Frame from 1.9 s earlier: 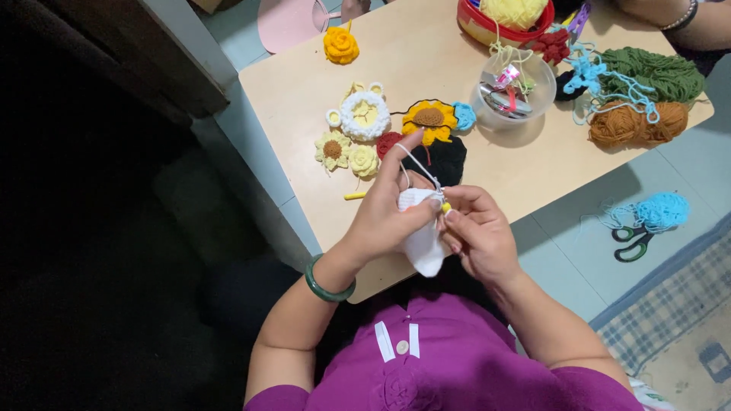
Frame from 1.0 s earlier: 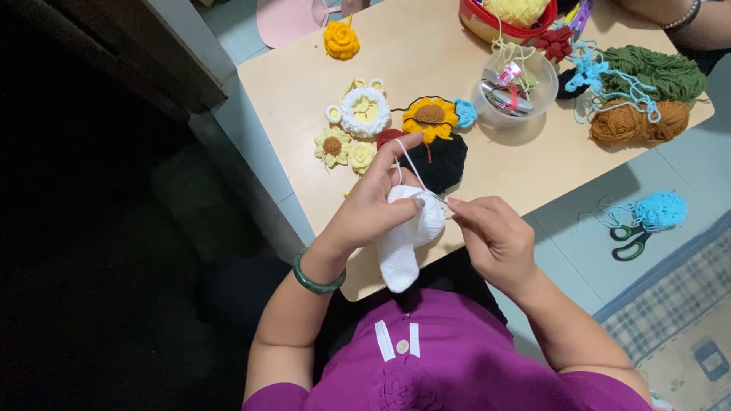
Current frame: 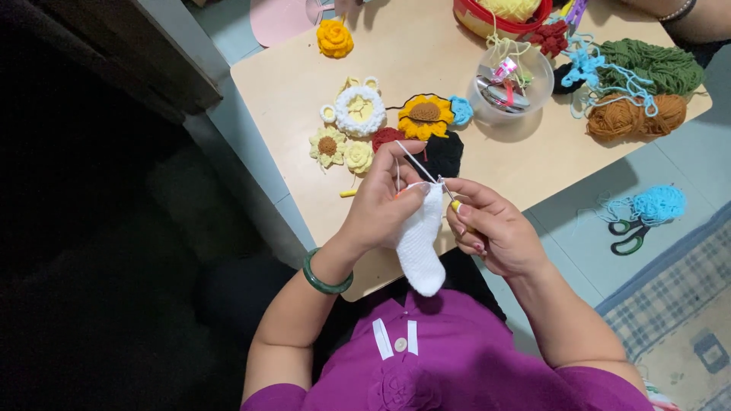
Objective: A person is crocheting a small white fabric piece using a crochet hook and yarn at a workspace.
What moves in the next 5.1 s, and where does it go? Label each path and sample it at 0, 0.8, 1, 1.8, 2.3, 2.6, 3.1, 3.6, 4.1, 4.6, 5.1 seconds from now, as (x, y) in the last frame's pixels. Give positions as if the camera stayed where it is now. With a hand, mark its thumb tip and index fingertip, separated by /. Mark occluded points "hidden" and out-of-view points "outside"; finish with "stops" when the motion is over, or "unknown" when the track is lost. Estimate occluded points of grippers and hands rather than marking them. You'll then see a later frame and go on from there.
white crocheted fabric piece: (420, 239) (410, 242) (413, 237) (424, 228) (426, 227) (430, 225) (431, 221) (420, 227) (418, 224) (416, 230) (415, 241)
yellow-handled crochet hook: (456, 204) (455, 208) (447, 206) (445, 205) (446, 204) (442, 200) (443, 195) (440, 197) (447, 203) (452, 209) (456, 201)
left hand: (424, 191)/(419, 143) (424, 202)/(423, 161) (427, 199)/(425, 161) (426, 189)/(421, 150) (426, 189)/(418, 147) (424, 185)/(404, 144) (423, 184)/(397, 139) (424, 193)/(396, 128) (416, 190)/(411, 128) (425, 203)/(428, 136) (439, 208)/(432, 142)
right hand: (461, 210)/(446, 183) (467, 216)/(441, 198) (481, 220)/(444, 199) (463, 212)/(436, 188) (464, 211)/(436, 186) (450, 207)/(434, 176) (445, 201)/(435, 173) (443, 200)/(432, 178) (460, 209)/(437, 186) (453, 216)/(439, 189) (453, 207)/(461, 189)

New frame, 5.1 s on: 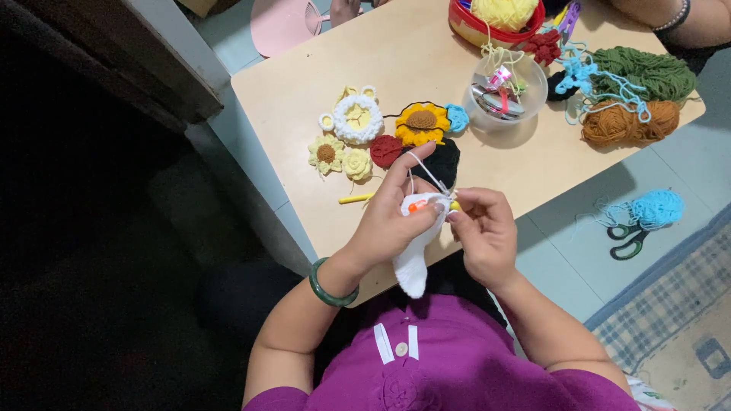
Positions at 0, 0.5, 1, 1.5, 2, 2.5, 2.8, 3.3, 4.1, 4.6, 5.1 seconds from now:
white crocheted fabric piece: (415, 245) (409, 238) (400, 237) (413, 247) (418, 245) (407, 247) (407, 247) (413, 242) (422, 231) (412, 229) (416, 236)
yellow-handled crochet hook: (455, 205) (458, 211) (455, 217) (457, 220) (458, 213) (460, 218) (465, 220) (449, 212) (444, 195) (458, 203) (461, 207)
left hand: (438, 213)/(430, 148) (424, 212)/(421, 146) (414, 209)/(430, 159) (432, 211)/(444, 170) (433, 209)/(439, 164) (420, 212)/(428, 168) (423, 214)/(429, 171) (424, 208)/(429, 168) (428, 192)/(405, 136) (412, 196)/(406, 134) (428, 200)/(430, 140)
right hand: (452, 212)/(460, 194) (455, 214)/(452, 203) (458, 222)/(452, 213) (462, 226)/(445, 202) (465, 220)/(450, 190) (464, 225)/(447, 203) (462, 226)/(439, 205) (482, 225)/(443, 204) (444, 199)/(444, 176) (461, 207)/(431, 188) (465, 215)/(446, 186)

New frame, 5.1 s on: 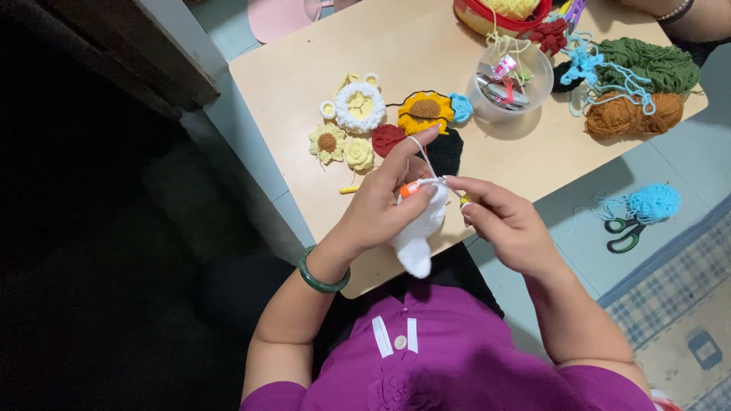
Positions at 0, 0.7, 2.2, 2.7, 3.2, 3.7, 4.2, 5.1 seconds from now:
white crocheted fabric piece: (418, 228) (417, 229) (414, 230) (413, 233) (414, 231) (430, 220) (433, 226) (422, 229)
left hand: (430, 192)/(434, 130) (436, 194)/(424, 136) (429, 193)/(433, 149) (427, 200)/(431, 151) (425, 200)/(430, 153) (430, 186)/(434, 147) (443, 191)/(411, 135) (438, 203)/(433, 132)
right hand: (467, 208)/(449, 179) (452, 200)/(456, 181) (466, 212)/(452, 185) (471, 214)/(447, 189) (481, 215)/(449, 198) (465, 207)/(444, 181) (459, 203)/(458, 175) (470, 214)/(455, 188)

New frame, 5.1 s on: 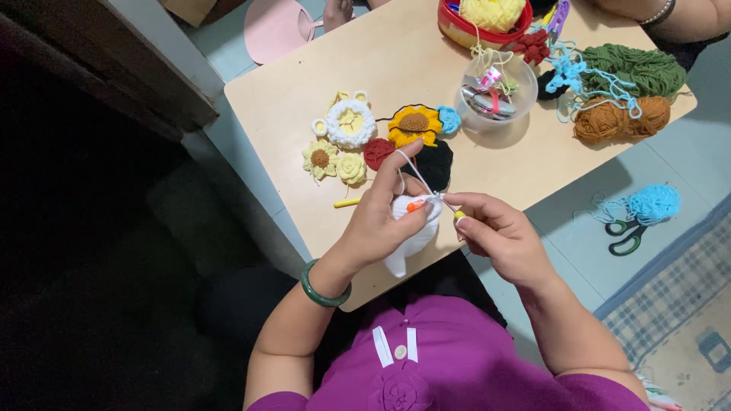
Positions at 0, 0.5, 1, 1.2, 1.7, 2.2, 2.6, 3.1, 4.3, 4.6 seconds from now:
white crocheted fabric piece: (415, 237) (412, 241) (404, 237) (398, 237) (406, 245) (412, 240) (411, 244) (410, 244) (425, 228) (418, 230)
yellow-handled crochet hook: (459, 215) (447, 210) (453, 212) (451, 214) (456, 222) (460, 214) (459, 219) (446, 213) (442, 207) (445, 202)
left hand: (429, 212)/(420, 142) (431, 213)/(417, 148) (417, 218)/(416, 151) (413, 212)/(421, 156) (431, 220)/(442, 173) (422, 203)/(422, 159) (420, 212)/(419, 165) (420, 213)/(422, 169) (423, 193)/(406, 159) (427, 197)/(390, 142)
right hand: (462, 221)/(446, 196) (448, 215)/(455, 196) (451, 216)/(443, 206) (456, 217)/(446, 209) (462, 230)/(443, 203) (466, 219)/(449, 193) (465, 224)/(448, 201) (484, 224)/(443, 209) (447, 208)/(433, 180) (446, 205)/(439, 180)

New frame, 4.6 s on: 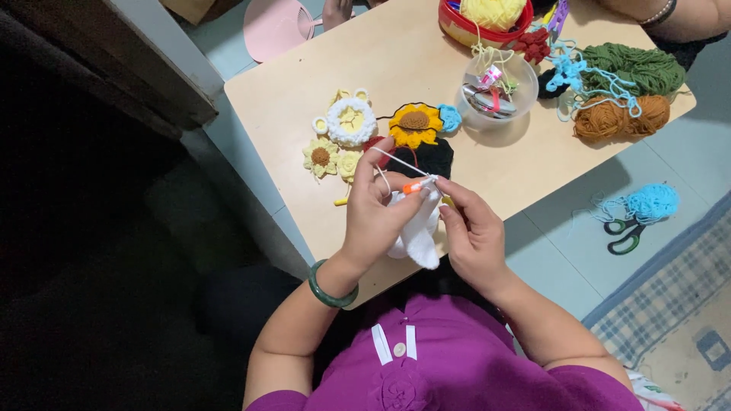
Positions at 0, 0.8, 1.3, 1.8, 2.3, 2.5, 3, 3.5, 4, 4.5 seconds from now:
white crocheted fabric piece: (418, 228) (406, 235) (409, 242) (415, 216) (412, 234) (410, 231) (403, 233) (413, 236) (412, 246) (414, 244)
yellow-handled crochet hook: (445, 201) (456, 213) (455, 215) (454, 210) (458, 211) (458, 210) (460, 218) (459, 216) (462, 219) (447, 214)
left hand: (427, 196)/(391, 140) (412, 202)/(406, 141) (419, 212)/(414, 148) (446, 210)/(441, 157) (432, 209)/(409, 141) (426, 206)/(407, 139) (416, 209)/(415, 153) (431, 214)/(428, 157) (427, 214)/(424, 160) (423, 215)/(423, 165)
right hand: (447, 204)/(440, 179) (466, 220)/(445, 193) (459, 221)/(440, 193) (456, 215)/(446, 185) (453, 215)/(449, 200) (457, 212)/(450, 200) (463, 222)/(451, 209) (463, 221)/(448, 194) (464, 227)/(442, 205) (485, 226)/(444, 210)

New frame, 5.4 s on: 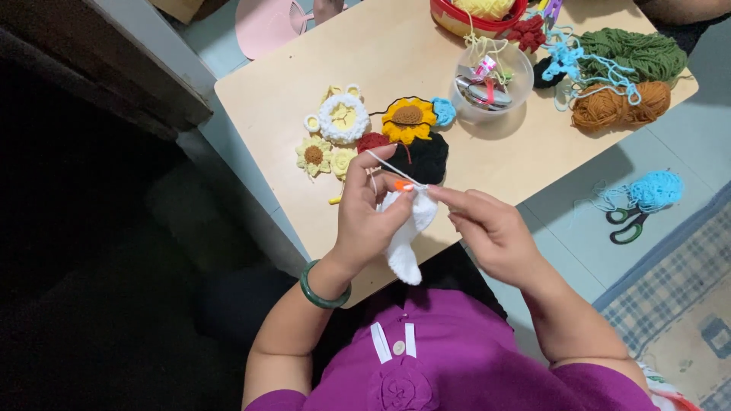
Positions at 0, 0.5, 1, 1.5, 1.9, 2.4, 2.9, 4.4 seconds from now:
white crocheted fabric piece: (408, 232) (414, 233) (407, 236) (411, 232) (423, 229) (418, 229) (405, 229) (403, 238)
left hand: (413, 197)/(392, 148) (418, 200)/(397, 147) (417, 198)/(400, 149) (420, 204)/(403, 156) (424, 199)/(410, 170) (427, 197)/(372, 142) (415, 200)/(376, 135) (425, 209)/(390, 131)
right hand: (455, 212)/(428, 186) (451, 209)/(434, 181) (458, 215)/(441, 188) (482, 217)/(441, 198) (465, 213)/(437, 193) (446, 204)/(433, 179) (465, 207)/(435, 188) (448, 215)/(448, 187)

